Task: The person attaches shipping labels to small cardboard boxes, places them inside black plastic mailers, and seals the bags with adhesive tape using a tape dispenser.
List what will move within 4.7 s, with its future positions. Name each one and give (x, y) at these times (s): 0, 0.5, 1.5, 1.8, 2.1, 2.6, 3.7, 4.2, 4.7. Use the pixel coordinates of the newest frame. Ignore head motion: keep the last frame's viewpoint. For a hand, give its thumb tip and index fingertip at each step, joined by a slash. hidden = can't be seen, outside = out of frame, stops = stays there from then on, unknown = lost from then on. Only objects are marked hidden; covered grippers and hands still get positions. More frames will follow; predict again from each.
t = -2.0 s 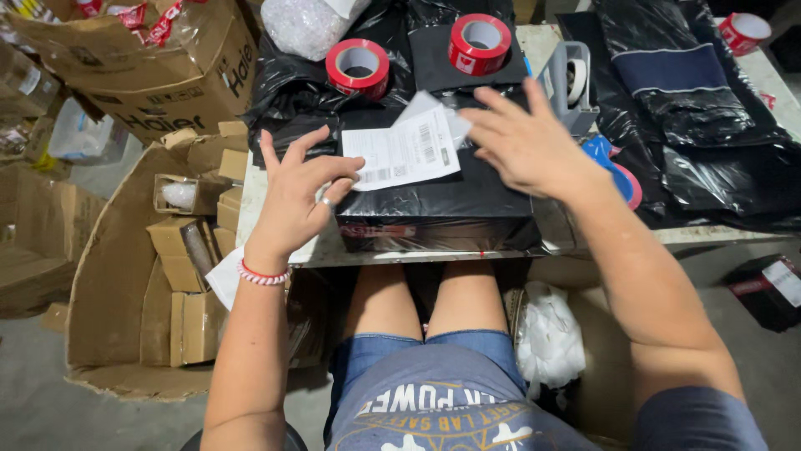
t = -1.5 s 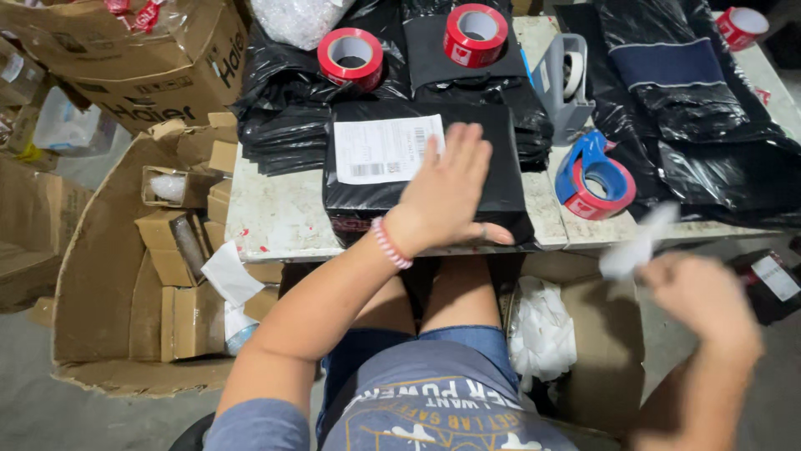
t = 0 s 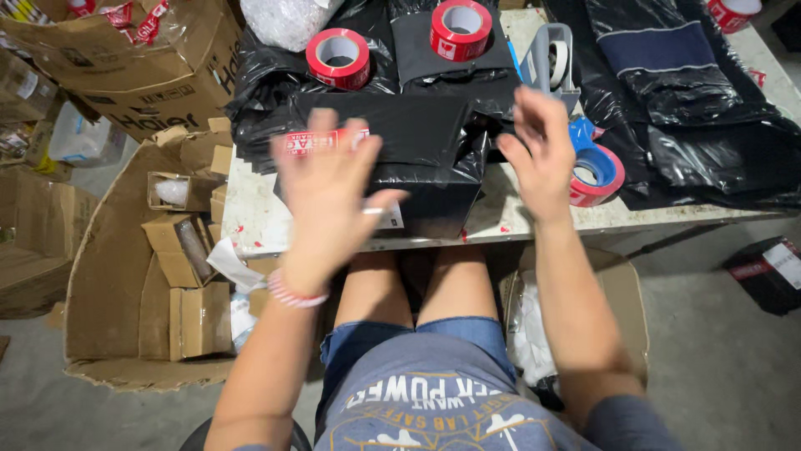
black wrapped parcel with red fragile tape: (386, 163) (384, 163) (387, 148) (390, 149) (390, 152) (390, 154) (395, 168) (372, 174) (375, 172)
white printed shipping label: (376, 217) (344, 211) (334, 205) (334, 206) (335, 209) (339, 208) (362, 219) hidden hidden
left hand: (397, 198)/(367, 138) (470, 221)/(460, 157) (454, 207)/(430, 141) (452, 208)/(430, 143) (452, 210)/(424, 151) (453, 207)/(426, 151) (344, 227)/(294, 199) (282, 181)/(253, 148) (365, 197)/(339, 151)
right hand: (505, 143)/(521, 116) (443, 116)/(442, 107) (576, 72)/(582, 88) (576, 81)/(576, 86) (581, 111)/(584, 116) (455, 123)/(451, 123) (494, 102)/(478, 97) (476, 184)/(461, 195) (473, 109)/(474, 119)

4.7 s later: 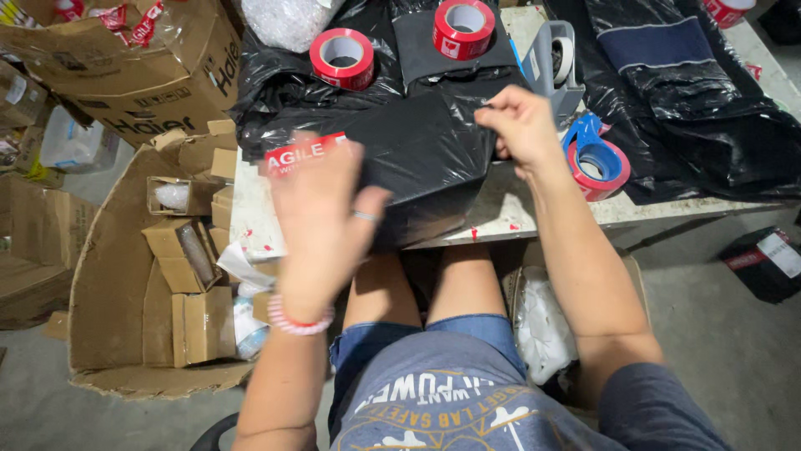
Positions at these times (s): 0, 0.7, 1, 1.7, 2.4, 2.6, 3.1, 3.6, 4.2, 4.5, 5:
black wrapped parcel with red fragile tape: (382, 173) (365, 183) (372, 183) (369, 175) (370, 177) (368, 175) (369, 165) (210, 153) hidden hidden hidden
left hand: (375, 200)/(349, 154) (470, 185)/(473, 165) (462, 210)/(454, 138) (461, 202)/(443, 149) (456, 191)/(442, 148) (456, 192)/(442, 151) (396, 261)/(352, 236) (176, 165)/(75, 175) (269, 269)/(247, 267) (278, 267)/(262, 263) (189, 223)/(157, 214)
right hand: (480, 108)/(481, 118) (464, 167)/(455, 157) (584, 87)/(579, 93) (583, 91)/(584, 97) (424, 141)/(419, 138) (414, 145)/(386, 118) (431, 87)/(420, 77) (310, 83)/(310, 21) (314, 163)/(313, 156) (315, 174)/(314, 165) (326, 168)/(322, 155)

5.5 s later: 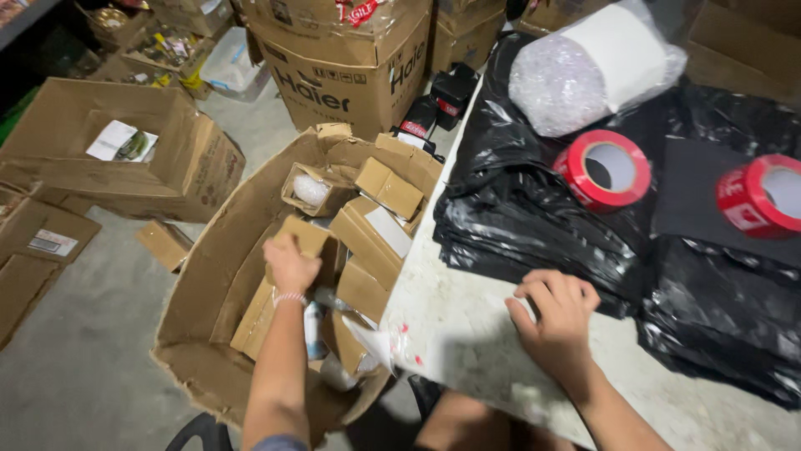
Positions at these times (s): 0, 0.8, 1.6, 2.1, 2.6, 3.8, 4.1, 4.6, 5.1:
small taped cardboard box: (304, 248) (547, 350) (650, 434) (629, 404) (681, 359) (674, 353) stops
white rectangular label sheet: hidden (526, 373) outside outside (426, 401) (429, 390) stops
creased white paper scrap: (372, 341) (372, 341) (372, 341) (372, 341) (372, 341) (372, 341) (371, 331) (351, 342) (341, 324)
left hand: (312, 256)/(285, 232) outside/(449, 358) outside outside (404, 343)/(403, 322) (382, 365)/(348, 335) (399, 354)/(354, 315) (330, 337)/(333, 327) (332, 306)/(334, 307)
right hand: (512, 304)/(520, 297) (697, 398)/(640, 322) outside outside/(777, 391) (787, 415)/(761, 380) (776, 405)/(726, 359) (779, 404)/(731, 356) stops

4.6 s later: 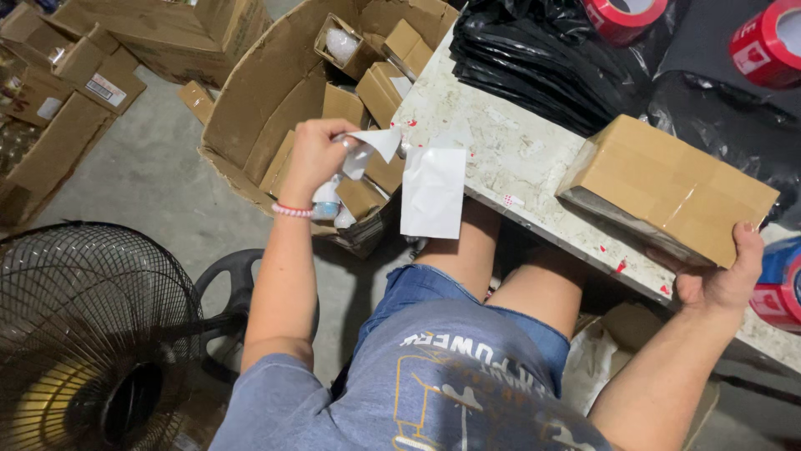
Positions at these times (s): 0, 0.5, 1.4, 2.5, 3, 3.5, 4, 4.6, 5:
small taped cardboard box: (668, 195) (668, 197) (668, 190) (686, 197) (677, 193) (662, 200) (656, 222) (680, 305) (660, 310)
creased white paper scrap: (372, 147) (365, 128) (395, 85) (392, 143) (353, 102) (317, 172) hidden hidden hidden
left hand: (354, 140)/(357, 133) (358, 110)/(360, 115) (410, 40)/(386, 23) (411, 153)/(393, 121) (355, 109)/(342, 118) (285, 136)/(308, 157) (361, 187)/(322, 133) (711, 139)/(731, 120) (722, 125)/(732, 117)
right hand: (746, 228)/(721, 199) (748, 226)/(721, 199) (751, 216)/(726, 192) (769, 225)/(737, 202) (757, 216)/(729, 203) (741, 237)/(714, 210) (726, 268)/(718, 241) (748, 371)/(761, 336) (732, 373)/(750, 328)

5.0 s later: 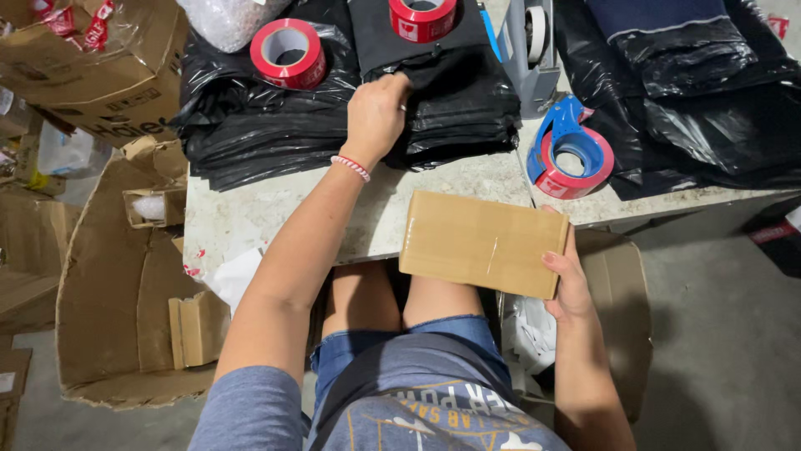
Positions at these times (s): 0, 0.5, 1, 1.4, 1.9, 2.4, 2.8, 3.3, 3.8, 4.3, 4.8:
small taped cardboard box: (483, 244) (484, 245) (482, 198) (422, 222) (400, 262) (388, 294) (429, 270) (462, 271) (455, 229) (438, 233) (360, 162)
black plastic mailer bag: (448, 85) (433, 95) (421, 102) (438, 111) (439, 128) (448, 133) (420, 130) (350, 119) (263, 136) (259, 228) (375, 260)
left hand: (410, 94)/(408, 86) (400, 138)/(401, 132) (396, 225)/(400, 217) (414, 265)/(396, 246) (392, 261)/(389, 238) (381, 259)/(389, 240) (395, 255)/(392, 227) (370, 231)/(352, 178) (368, 251)/(359, 205) (391, 264)/(402, 235) (356, 242)/(297, 155)
right hand: (549, 257)/(548, 210) (549, 260)/(546, 218) (549, 252)/(505, 216) (518, 258)/(492, 210) (495, 273)/(481, 205) (478, 292)/(462, 218) (514, 281)/(507, 205) (567, 281)/(528, 266) (529, 254)/(510, 226) (502, 264)/(504, 227) (435, 257)/(449, 204)

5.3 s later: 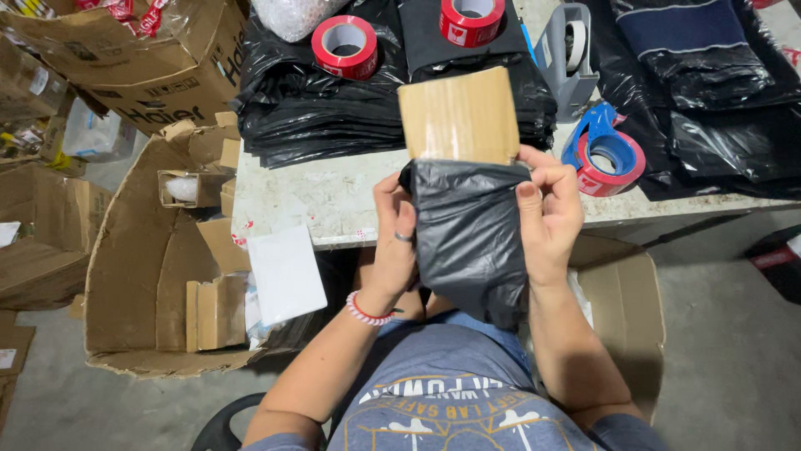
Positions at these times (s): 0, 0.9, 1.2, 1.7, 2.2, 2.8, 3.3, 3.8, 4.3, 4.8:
small taped cardboard box: (463, 157) (432, 198) (422, 202) (457, 218) (444, 232) hidden hidden hidden hidden hidden
black plastic mailer bag: (469, 238) (440, 286) (425, 273) (456, 272) (452, 296) (470, 268) (499, 8) (426, 145) (449, 177) (448, 190)
left hand: (412, 209)/(413, 168) (374, 227)/(364, 197) (380, 202)/(370, 131) (407, 213)/(413, 178) (367, 219)/(379, 208) (351, 319)/(324, 293) outside (408, 258)/(411, 242) (448, 253)/(452, 243) (421, 301)/(422, 300)
right hand: (523, 182)/(531, 183) (498, 226)/(507, 224) (479, 215)/(489, 211) (530, 190)/(541, 180) (517, 221)/(521, 216) (599, 212)/(624, 211) outside (526, 226)/(514, 218) (535, 239)/(528, 231) (502, 293)/(509, 284)

